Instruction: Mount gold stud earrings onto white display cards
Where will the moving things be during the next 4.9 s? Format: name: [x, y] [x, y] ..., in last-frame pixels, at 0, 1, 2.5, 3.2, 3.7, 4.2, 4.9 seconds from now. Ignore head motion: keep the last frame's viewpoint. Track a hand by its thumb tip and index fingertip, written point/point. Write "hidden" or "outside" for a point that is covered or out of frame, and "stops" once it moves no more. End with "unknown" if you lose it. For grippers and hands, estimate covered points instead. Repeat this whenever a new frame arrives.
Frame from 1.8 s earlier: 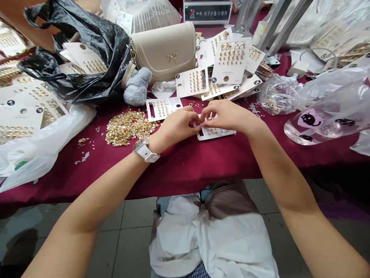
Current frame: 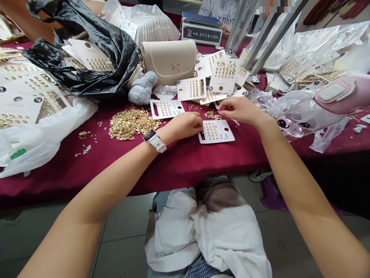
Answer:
left hand: [201, 128]/[198, 131] [200, 128]/[198, 131] [206, 131]/[203, 134] stops
right hand: [219, 114]/[216, 116] [227, 115]/[223, 118] [209, 129]/[209, 129] [209, 130]/[208, 130] [210, 130]/[208, 130] [210, 130]/[209, 132] [204, 131]/[208, 132]

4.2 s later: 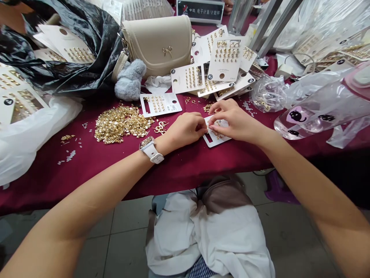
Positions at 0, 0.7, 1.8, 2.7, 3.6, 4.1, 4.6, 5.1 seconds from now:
left hand: [205, 130]/[204, 132] [204, 129]/[204, 133] [204, 129]/[204, 132] [207, 129]/[206, 124] [207, 133]/[205, 132] [204, 135]/[202, 137] [205, 131]/[203, 135] [206, 131]/[203, 133]
right hand: [210, 127]/[209, 129] [202, 129]/[207, 130] [206, 127]/[212, 131] [210, 127]/[211, 129] [210, 125]/[208, 128] unknown

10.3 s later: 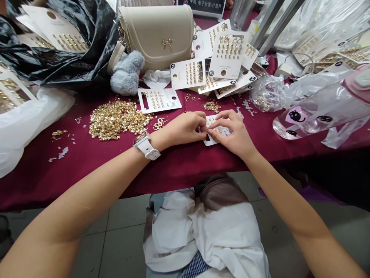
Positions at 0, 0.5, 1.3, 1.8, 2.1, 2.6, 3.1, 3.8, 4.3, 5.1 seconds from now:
left hand: [204, 134]/[201, 138] [204, 134]/[201, 138] [203, 134]/[202, 137] [203, 135]/[203, 138] [203, 135]/[202, 138] [203, 135]/[203, 138] [203, 134]/[202, 138] [204, 134]/[202, 138] [202, 134]/[203, 137] [199, 215]/[211, 207]
right hand: [209, 130]/[208, 131] [211, 129]/[209, 132] [209, 128]/[209, 133] [208, 128]/[208, 134] [211, 127]/[212, 132] [210, 128]/[209, 134] [209, 127]/[209, 134] [210, 129]/[209, 134] [210, 128]/[208, 135] [251, 188]/[242, 192]

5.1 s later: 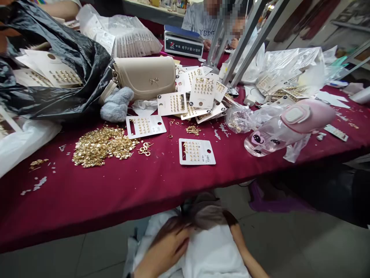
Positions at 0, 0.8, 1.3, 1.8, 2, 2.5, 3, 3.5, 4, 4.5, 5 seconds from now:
white earring display card: [197, 152] [197, 152] [197, 152] [197, 152] [197, 152] [197, 152] [197, 152] [197, 152] [197, 152] [198, 154] [196, 130]
small gold hoop earring: hidden hidden hidden hidden [148, 148] [186, 125] [180, 124] [180, 127] [181, 128] [191, 124] [214, 109]
left hand: [185, 242]/[197, 232] [127, 149]/[130, 143] [148, 157]/[151, 151] [143, 151]/[146, 154] [144, 149]/[144, 150] [185, 123]/[183, 129] [181, 126]/[180, 127] [185, 128]/[172, 125] [180, 129]/[173, 127] [195, 155]/[194, 132] [196, 145]/[183, 117]
right hand: [235, 206]/[228, 211] [213, 145]/[213, 148] [210, 147]/[209, 148] [210, 147]/[209, 148] [213, 145]/[212, 147] [182, 134]/[187, 126] [182, 128]/[181, 129] [185, 129]/[176, 129] [180, 132]/[181, 134] [191, 124]/[192, 131] [216, 108]/[214, 113]

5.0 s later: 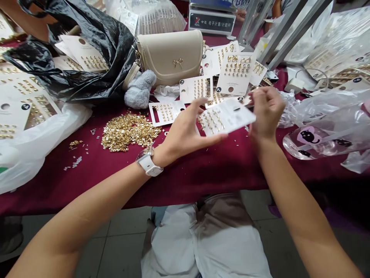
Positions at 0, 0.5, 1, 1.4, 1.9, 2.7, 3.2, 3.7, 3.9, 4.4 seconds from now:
white earring display card: [227, 117] [198, 88] [196, 105] [198, 107] [199, 109] [200, 106] [208, 110] [206, 108] [205, 108] [203, 105]
small gold hoop earring: [251, 92] [226, 116] [214, 122] [215, 124] [216, 125] [212, 125] [208, 130] [209, 127] stops
left hand: [225, 137]/[210, 101] [205, 116]/[208, 102] [209, 117]/[211, 101] [210, 115]/[211, 101] [205, 120]/[212, 98] [205, 114]/[213, 101] [209, 120]/[219, 111] unknown
right hand: [254, 91]/[251, 97] [229, 114]/[227, 123] [216, 125]/[212, 130] [216, 128]/[211, 130] [216, 127]/[212, 128] [215, 129]/[210, 130] [213, 136]/[204, 134] [212, 132]/[204, 132] [212, 127]/[208, 123] [216, 129]/[205, 128]

